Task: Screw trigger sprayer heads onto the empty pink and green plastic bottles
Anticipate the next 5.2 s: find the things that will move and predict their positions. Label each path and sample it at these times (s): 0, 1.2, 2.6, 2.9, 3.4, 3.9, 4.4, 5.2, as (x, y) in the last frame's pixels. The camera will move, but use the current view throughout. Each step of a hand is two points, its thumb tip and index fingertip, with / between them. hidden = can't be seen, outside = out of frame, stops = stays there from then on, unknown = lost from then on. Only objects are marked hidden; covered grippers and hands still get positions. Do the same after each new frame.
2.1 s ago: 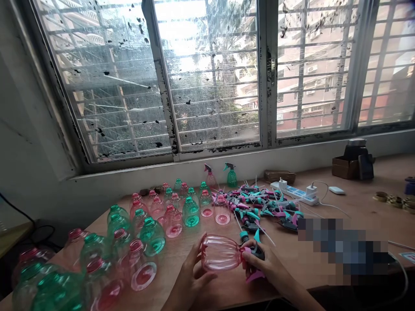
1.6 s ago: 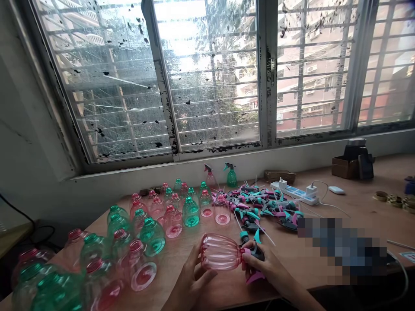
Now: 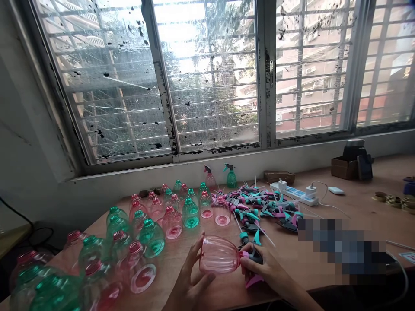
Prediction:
left hand: (210, 272)/(202, 238) (207, 260)/(207, 241) (205, 261)/(200, 234) (201, 253)/(207, 243) (207, 257)/(210, 242) (207, 262)/(206, 240) (217, 283)/(207, 242) (214, 282)/(204, 242)
right hand: (241, 258)/(244, 259) (245, 249)/(245, 253) (244, 250)/(246, 255) (243, 251)/(245, 256) stops

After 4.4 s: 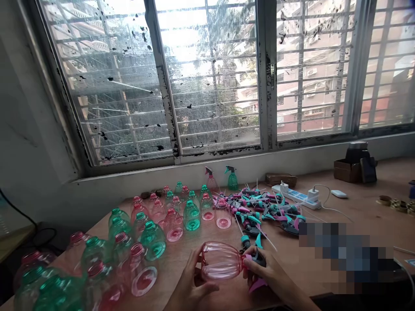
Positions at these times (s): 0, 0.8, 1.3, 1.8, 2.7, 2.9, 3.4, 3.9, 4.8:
left hand: (218, 287)/(207, 245) (214, 286)/(205, 245) (215, 285)/(206, 243) (216, 283)/(206, 242) (213, 280)/(204, 242) (215, 279)/(205, 241) (212, 277)/(205, 241) (213, 278)/(205, 243) (200, 265)/(206, 257)
right hand: (243, 257)/(246, 261) (245, 258)/(247, 265) (244, 258)/(244, 259) (245, 257)/(248, 270) (244, 257)/(247, 272) (243, 258)/(247, 271) (244, 259)/(247, 271) (244, 255)/(246, 266) (247, 252)/(253, 271)

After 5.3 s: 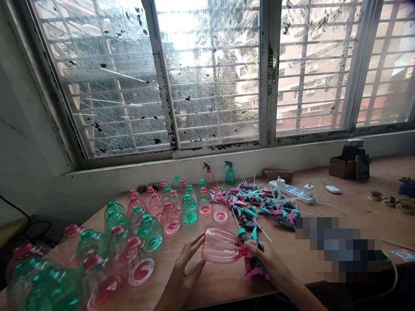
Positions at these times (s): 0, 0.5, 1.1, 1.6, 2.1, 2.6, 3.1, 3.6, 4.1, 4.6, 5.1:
pink plastic bottle: (222, 245) (222, 251) (221, 264) (220, 262) (219, 259) (218, 262) (219, 259) stops
left hand: (204, 260)/(205, 237) (200, 260)/(203, 245) (206, 262)/(210, 241) (208, 268)/(208, 243) (213, 284)/(206, 241) (211, 287)/(206, 239) (209, 280)/(201, 236) (211, 284)/(201, 236) (211, 278)/(200, 236) (212, 276)/(204, 238) (208, 275)/(206, 241)
right hand: (244, 241)/(248, 259) (244, 242)/(248, 257) (243, 245)/(247, 258) (242, 245)/(243, 252) (241, 250)/(242, 253) (240, 257)/(243, 260) (240, 253)/(244, 263) (241, 252)/(246, 265) (241, 250)/(247, 266) stops

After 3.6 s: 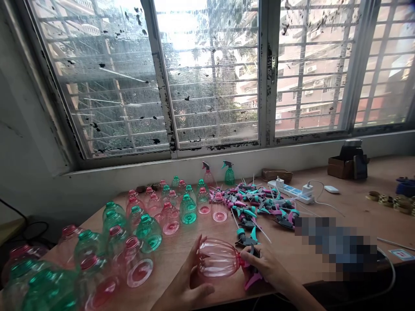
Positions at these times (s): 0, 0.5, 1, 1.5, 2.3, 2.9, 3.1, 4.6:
pink plastic bottle: (218, 258) (218, 257) (217, 258) (218, 258) (217, 256) (216, 257) (217, 260) (222, 206)
pink and grey trigger sprayer: (254, 260) (254, 259) (253, 260) (253, 259) (252, 251) (252, 251) (253, 253) (260, 199)
left hand: (210, 285)/(201, 236) (210, 279)/(200, 236) (211, 277)/(203, 239) (207, 275)/(205, 241) (210, 271)/(205, 238) (204, 270)/(200, 237) (205, 274)/(204, 242) (214, 277)/(202, 236)
right hand: (240, 252)/(245, 265) (240, 250)/(246, 266) (240, 247)/(248, 266) (241, 248)/(246, 264) (246, 243)/(239, 241) (243, 244)/(242, 253) (243, 244)/(244, 257) (260, 199)/(255, 197)

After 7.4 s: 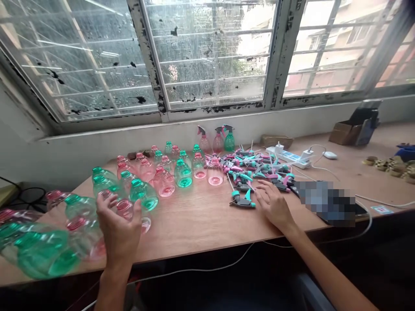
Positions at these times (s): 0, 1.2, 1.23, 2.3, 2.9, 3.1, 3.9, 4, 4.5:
pink plastic bottle: (133, 219) (194, 211) (196, 210) (198, 204) (216, 213) (214, 214) (218, 215) (217, 214) (214, 212)
pink and grey trigger sprayer: hidden (275, 191) (274, 191) (263, 200) (251, 210) (248, 211) (250, 213) stops
left hand: (140, 200)/(102, 189) (204, 221)/(189, 193) (205, 223)/(190, 193) (192, 216)/(190, 192) (212, 227)/(201, 197) (216, 230)/(199, 198) (213, 230)/(202, 200) (211, 228)/(204, 201) (205, 217)/(204, 202)
right hand: (257, 191)/(254, 188) (261, 192)/(267, 182) (261, 192)/(267, 182) (272, 190)/(247, 189) (243, 209)/(239, 209) (241, 213)/(238, 205) (240, 216)/(239, 211) (239, 219)/(237, 210) (239, 222)/(236, 210)

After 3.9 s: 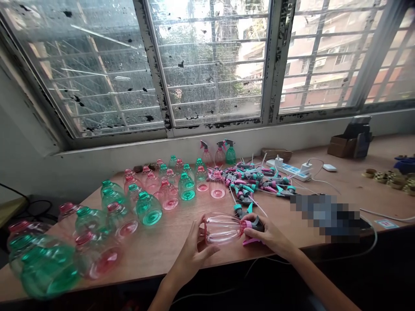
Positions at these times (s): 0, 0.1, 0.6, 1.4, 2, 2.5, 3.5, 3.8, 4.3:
left hand: (217, 244)/(207, 214) (216, 242)/(208, 215) (209, 231)/(208, 216) (217, 249)/(203, 213) (216, 249)/(203, 213) unknown

